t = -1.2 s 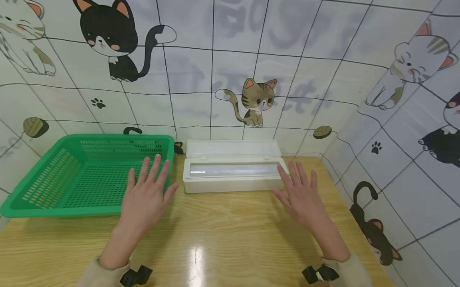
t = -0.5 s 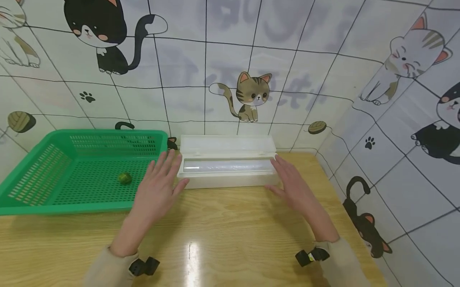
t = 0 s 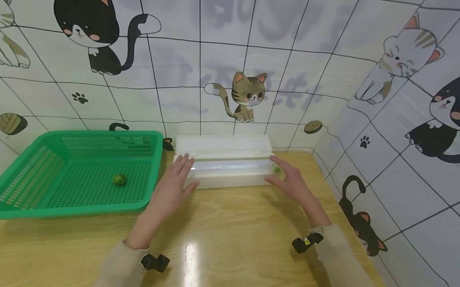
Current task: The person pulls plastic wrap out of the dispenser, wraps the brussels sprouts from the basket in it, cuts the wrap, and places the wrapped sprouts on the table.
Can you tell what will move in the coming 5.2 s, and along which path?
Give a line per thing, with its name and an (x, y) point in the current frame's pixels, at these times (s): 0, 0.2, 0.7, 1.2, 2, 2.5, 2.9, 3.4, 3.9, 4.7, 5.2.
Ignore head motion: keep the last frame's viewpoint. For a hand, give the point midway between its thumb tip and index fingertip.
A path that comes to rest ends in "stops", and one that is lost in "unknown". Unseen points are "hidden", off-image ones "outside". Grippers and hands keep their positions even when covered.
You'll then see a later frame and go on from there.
clear plastic wrap sheet: hidden hidden hidden hidden (227, 167) (228, 166) (228, 163) (229, 159) (230, 156) (232, 153) (232, 153)
left hand: (198, 171) (199, 170) (194, 167) (193, 165) (193, 161) (192, 158) (192, 156) (191, 151) (191, 144) (189, 136) (188, 137)
right hand: (271, 168) (271, 167) (270, 168) (269, 167) (268, 167) (268, 165) (270, 159) (272, 154) (276, 148) (283, 142) (289, 142)

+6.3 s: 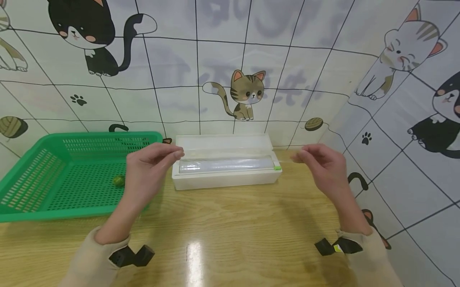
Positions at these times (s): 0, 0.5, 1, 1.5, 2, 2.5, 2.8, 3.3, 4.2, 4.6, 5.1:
clear plastic wrap sheet: (233, 158) (234, 165) (235, 179) (235, 195) (234, 208) (232, 207) stops
left hand: (183, 153) (182, 165) (183, 197) (185, 231) (191, 249) (192, 244) (193, 248) (195, 248) (185, 249) (177, 237) (141, 197)
right hand: (302, 153) (309, 166) (309, 190) (304, 216) (292, 238) (284, 238) (283, 239) (280, 241) stops

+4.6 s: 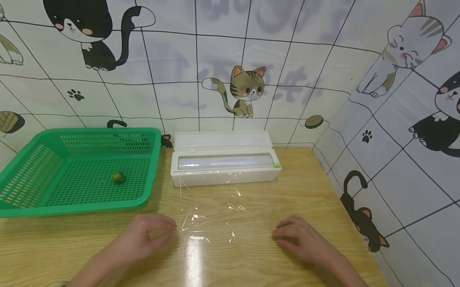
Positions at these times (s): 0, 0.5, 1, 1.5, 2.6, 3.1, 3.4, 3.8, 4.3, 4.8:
green brussels sprout: (119, 177) (119, 177) (119, 177) (119, 177) (119, 181) (119, 177) (122, 169) (143, 157) (189, 179) (221, 198)
left hand: (176, 234) (139, 194) (119, 159) (115, 157) (125, 180) (126, 177) (129, 167) (147, 156) (193, 179) (226, 198)

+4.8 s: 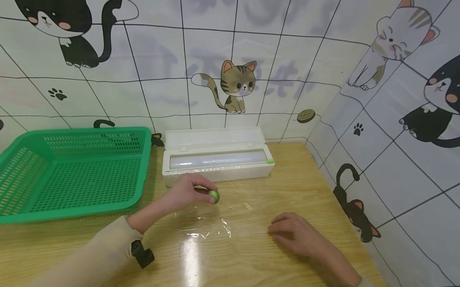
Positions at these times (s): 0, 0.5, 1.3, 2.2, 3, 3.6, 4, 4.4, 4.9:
clear plastic wrap sheet: (224, 204) (224, 204) (224, 204) (224, 204) (224, 199) (223, 196) (222, 194) stops
green brussels sprout: (213, 197) (230, 206) (230, 209) (226, 205) stops
left hand: (219, 196) (237, 208) (236, 210) (187, 247) (185, 231) (181, 209) (181, 203) stops
right hand: (275, 236) (274, 236) (274, 234) (274, 233) (274, 224) (272, 202) (268, 196) (266, 194) (264, 194)

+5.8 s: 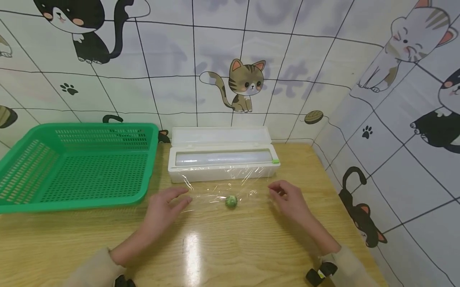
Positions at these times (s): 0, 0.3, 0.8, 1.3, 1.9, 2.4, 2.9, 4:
green brussels sprout: (231, 202) (231, 202) (233, 201) (230, 198) (230, 197) (231, 193) (229, 192) (230, 188)
left hand: (192, 196) (214, 204) (234, 206) (233, 202) (230, 196) (231, 196) (232, 196) (232, 191)
right hand: (272, 190) (257, 197) (240, 207) (236, 204) (236, 198) (237, 192) (236, 190) (232, 190)

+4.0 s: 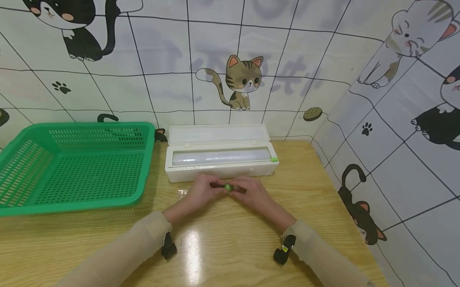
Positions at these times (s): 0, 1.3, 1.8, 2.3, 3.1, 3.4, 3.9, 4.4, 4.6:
left hand: (230, 190) (224, 186) (225, 186) (224, 187) (224, 173) (234, 163) (252, 153) (267, 154) (271, 155)
right hand: (230, 190) (231, 184) (231, 186) (233, 186) (257, 181) (275, 175) (281, 165) (277, 161) (277, 161)

